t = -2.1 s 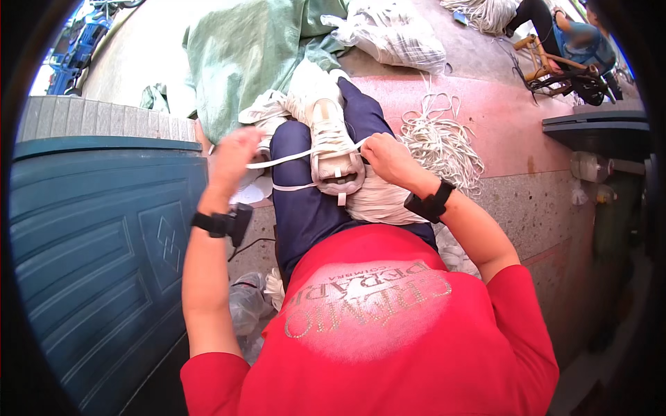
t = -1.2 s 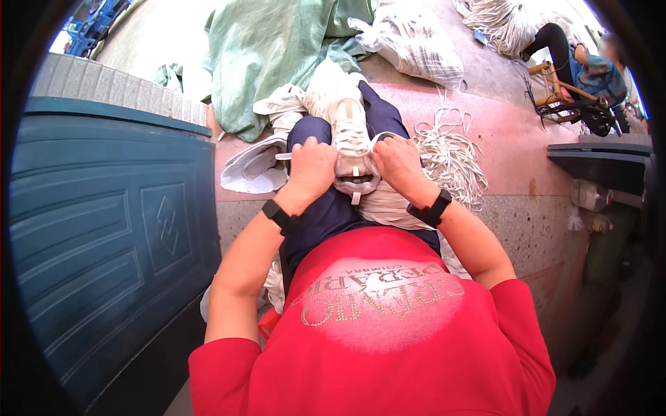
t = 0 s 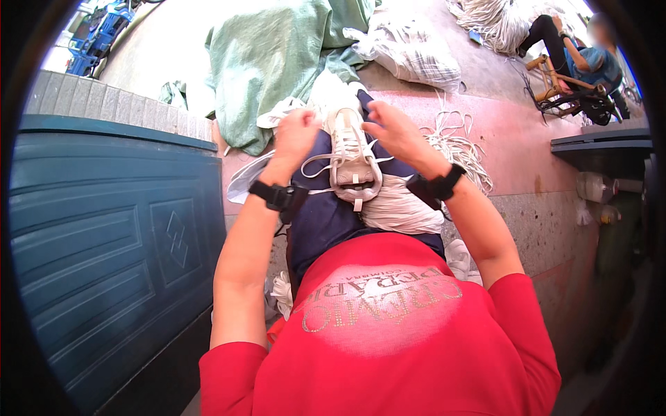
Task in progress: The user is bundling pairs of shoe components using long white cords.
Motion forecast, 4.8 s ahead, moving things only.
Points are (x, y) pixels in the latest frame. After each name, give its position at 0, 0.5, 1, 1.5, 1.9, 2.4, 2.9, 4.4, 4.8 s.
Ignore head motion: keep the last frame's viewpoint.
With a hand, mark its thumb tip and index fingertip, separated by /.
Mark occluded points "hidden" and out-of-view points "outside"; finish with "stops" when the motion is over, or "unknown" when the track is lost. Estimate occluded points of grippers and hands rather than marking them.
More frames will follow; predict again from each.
beige sneaker upper: (353, 156) (353, 156) (351, 133) (346, 138) (346, 138) (346, 138) (346, 138) (346, 138) hidden
beige sneaker upper: hidden hidden hidden hidden (295, 151) (284, 148) (265, 141) (295, 151) (359, 155)
stack of white shoe uppers: (250, 177) (250, 177) (251, 161) (245, 145) (261, 149) (257, 160) (236, 167) (254, 147) (262, 152)
left hand: (313, 124)/(307, 119) (239, 190)/(233, 193) (217, 168)/(216, 178) (278, 146)/(256, 157) (261, 158)/(267, 157) (263, 169)/(266, 174) (211, 154)/(211, 164) (262, 156)/(264, 157) (332, 166)/(321, 158)
right hand: (369, 125)/(372, 116) (418, 157)/(414, 151) (331, 171)/(332, 168) (276, 199)/(285, 184) (294, 183)/(293, 177) (291, 179)/(293, 175) (273, 174)/(272, 173) (308, 179)/(305, 181) (394, 148)/(381, 148)

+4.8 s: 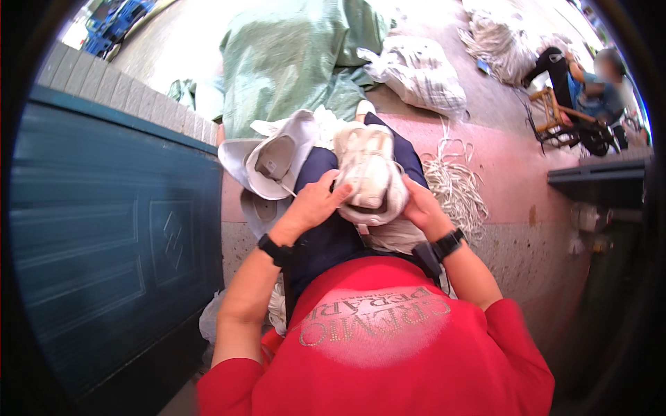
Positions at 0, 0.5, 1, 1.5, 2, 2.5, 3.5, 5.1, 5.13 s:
beige sneaker upper: (368, 177) (370, 173) (368, 169) (369, 166) (368, 162) (369, 174) (361, 173) (367, 153) (367, 153)
left hand: (344, 185)/(332, 176) (350, 190)/(339, 177) (343, 190)/(334, 178) (357, 199)/(363, 179) (371, 209)/(371, 197) (346, 193)/(336, 192) (343, 195)/(336, 186) (379, 173)/(389, 177) (377, 175)/(384, 177)
right hand: (402, 173)/(390, 172) (397, 174)/(379, 186) (383, 184)/(388, 177) (379, 186)/(386, 172) (382, 192)/(388, 178) (379, 198)/(386, 193) (371, 202)/(375, 196) (380, 203)/(380, 215) (374, 214)/(373, 224)

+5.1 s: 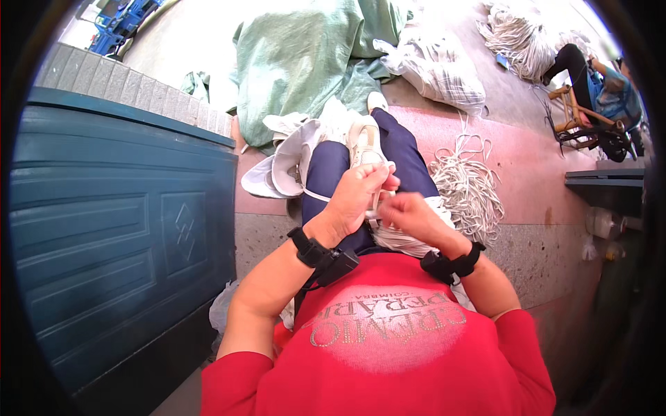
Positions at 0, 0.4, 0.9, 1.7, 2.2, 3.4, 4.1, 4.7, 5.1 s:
beige sneaker upper: (365, 146) (365, 146) (389, 168) (379, 169) (377, 172) (374, 172) stops
white shoelace: (379, 194) (407, 186) (419, 168) (421, 160) (421, 159) (419, 159) (417, 156) (417, 153) (371, 151)
left hand: (386, 168)/(394, 170) (402, 205)/(399, 215) (368, 169)/(373, 159) (352, 161)/(349, 152) (357, 167)/(353, 155) (357, 166)/(353, 156) (356, 166)/(352, 155) (360, 156)/(357, 146) (350, 152)/(349, 147)
right hand: (382, 209)/(382, 219) (417, 140)/(402, 145) (441, 123)/(435, 124) (378, 148)/(380, 151) (378, 152)/(382, 157) (375, 149)/(379, 157) (372, 149)/(374, 147) (373, 147)/(372, 145) (385, 154)/(385, 144)

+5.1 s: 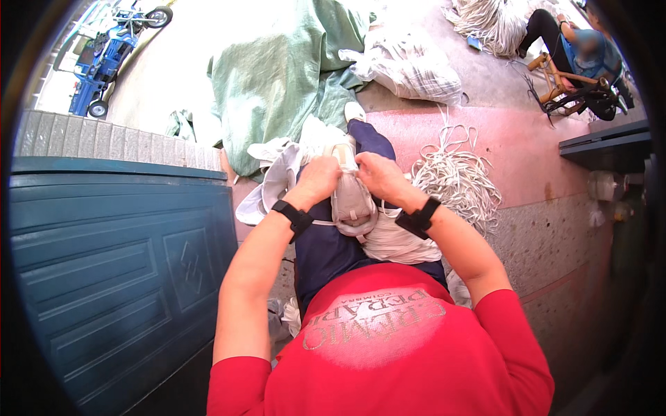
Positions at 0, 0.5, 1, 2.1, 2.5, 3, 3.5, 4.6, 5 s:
white shoelace: (350, 171) (348, 169) (372, 175) (355, 167) (347, 165) (344, 163) (358, 157) (358, 178) (358, 172)
left hand: (331, 174)/(329, 169) (113, 327)/(115, 330) (84, 336)/(86, 341) (355, 166)/(358, 166) (348, 167)/(349, 167) (338, 167)/(335, 162) (356, 176)/(346, 174) (332, 185)/(335, 178) (358, 163)/(352, 163)
right hand: (362, 172)/(362, 161) (496, 167)/(491, 161) (631, 210)/(632, 212) (370, 172)/(370, 172) (363, 167)/(364, 165) (359, 167)/(360, 164) (362, 177)/(361, 172) (530, 217)/(527, 219) (366, 196)/(378, 196)

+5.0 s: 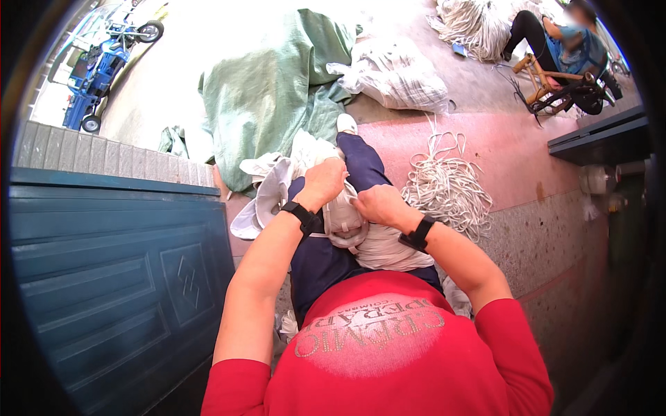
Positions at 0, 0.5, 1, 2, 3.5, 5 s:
white shoelace: (347, 183) (349, 186) (329, 179) (332, 185) (334, 188) (335, 178)
left hand: (346, 174)/(341, 174) (334, 173)/(332, 175) (317, 192)/(315, 190) (329, 195)/(321, 188) (340, 194)/(345, 205) (324, 179)/(324, 175)
right hand: (356, 206)/(368, 206) (429, 193)/(430, 199) (332, 183)/(338, 176) (334, 191)/(342, 190) (340, 186)/(329, 190) unknown

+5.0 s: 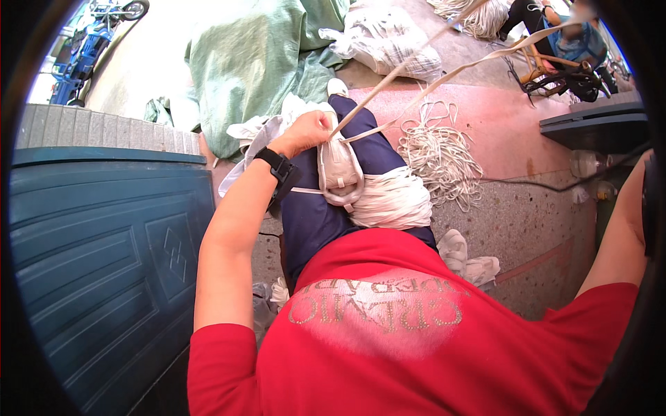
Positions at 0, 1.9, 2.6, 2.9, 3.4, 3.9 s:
white shoelace: (338, 135) (318, 148) (339, 138) stops
left hand: (326, 136)/(327, 131) (95, 201)/(98, 211) (312, 139)/(314, 141) (313, 152)/(313, 149) (316, 146)/(314, 147) (320, 146)/(316, 148)

